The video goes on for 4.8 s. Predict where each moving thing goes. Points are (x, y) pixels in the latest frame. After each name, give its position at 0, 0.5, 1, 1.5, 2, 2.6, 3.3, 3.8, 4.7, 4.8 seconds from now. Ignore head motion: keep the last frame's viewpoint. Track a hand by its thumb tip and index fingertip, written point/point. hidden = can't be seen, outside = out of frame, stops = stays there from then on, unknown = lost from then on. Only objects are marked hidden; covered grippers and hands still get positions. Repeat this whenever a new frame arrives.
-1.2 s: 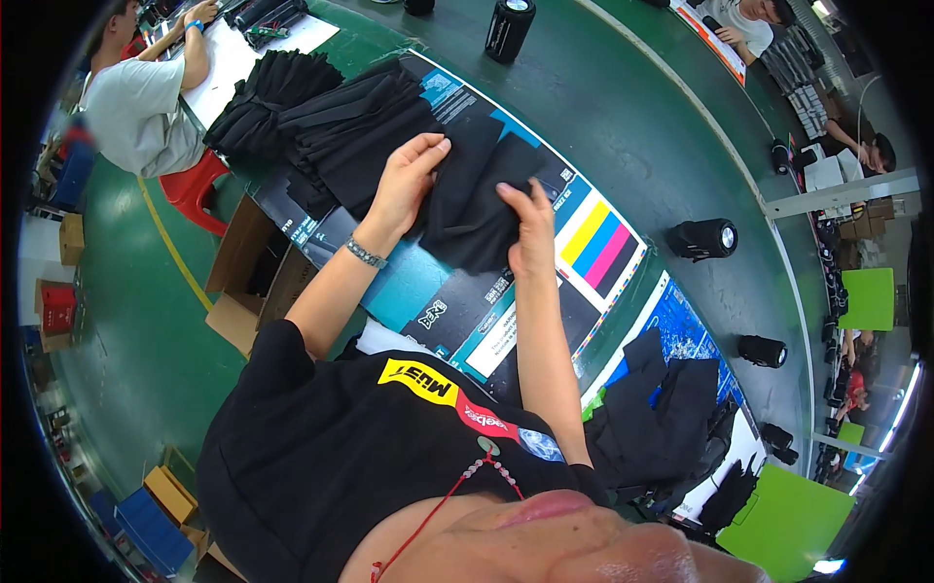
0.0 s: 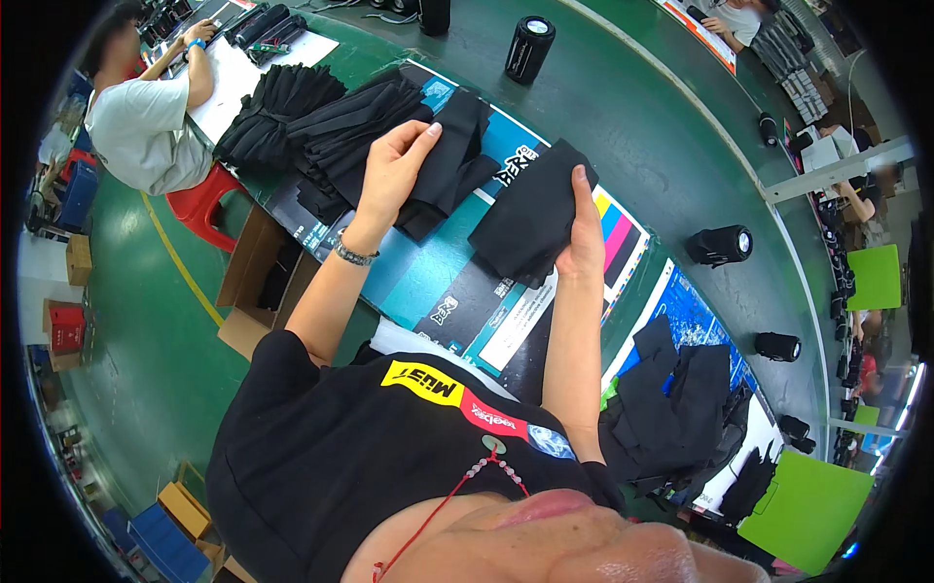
black cylindrical speaker: (528, 50) (528, 50) (528, 50) (528, 50) (528, 50) (528, 50) (632, 97) (632, 110) (679, 151) (668, 151)
black fabric sleeve: (531, 211) (496, 210) (517, 205) (504, 177) (569, 94) (590, 91) (595, 127) (604, 129) (647, 153) (638, 154)
small bunch of black fabric sleeves: (528, 219) (499, 234) (503, 247) (525, 222) (588, 157) (603, 148) (616, 170) (618, 190) (700, 220) (693, 215)
folded black fabric sleeves: (447, 160) (467, 193) stops
left hand: (439, 131)/(443, 137) (480, 162)/(479, 159) (490, 186)/(506, 173) (501, 140)/(502, 134) (573, 65)/(576, 66) (582, 66)/(583, 72) (608, 90)/(612, 99) (603, 91)/(600, 99) (679, 108)/(670, 106) (678, 123)/(663, 114)
right hand: (578, 170)/(555, 167) (538, 185)/(538, 175) (528, 180)/(526, 167) (531, 168)/(532, 141) (607, 88)/(608, 86) (617, 92)/(611, 89) (625, 115)/(622, 117) (621, 132)/(622, 131) (649, 159)/(683, 138) (647, 151)/(678, 136)

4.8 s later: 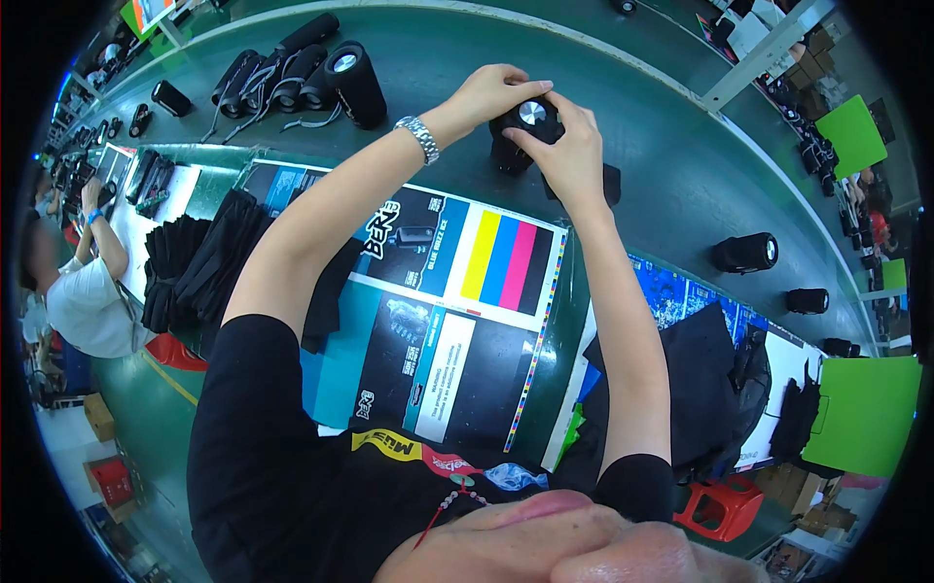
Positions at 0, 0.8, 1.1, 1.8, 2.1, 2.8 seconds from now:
black cylindrical speaker: (522, 134) (549, 143) (553, 141) (583, 154) (589, 156) (609, 171)
black fabric sleeve: (520, 138) (547, 134) (558, 131) (579, 164) (585, 166) (604, 177)
small bunch of black fabric sleeves: (607, 184) (569, 196) (638, 222) (618, 197) (632, 212) (483, 282)
left hand: (545, 81)/(531, 77) (577, 106)/(564, 90) (540, 50)/(543, 62) (555, 103)/(580, 128) (552, 103)/(575, 128) (417, 226)/(422, 226)
right hand: (518, 135)/(550, 98) (539, 126)/(581, 109) (592, 174)/(596, 151) (602, 118)/(591, 132) (628, 132)/(622, 149) (517, 248)/(521, 230)

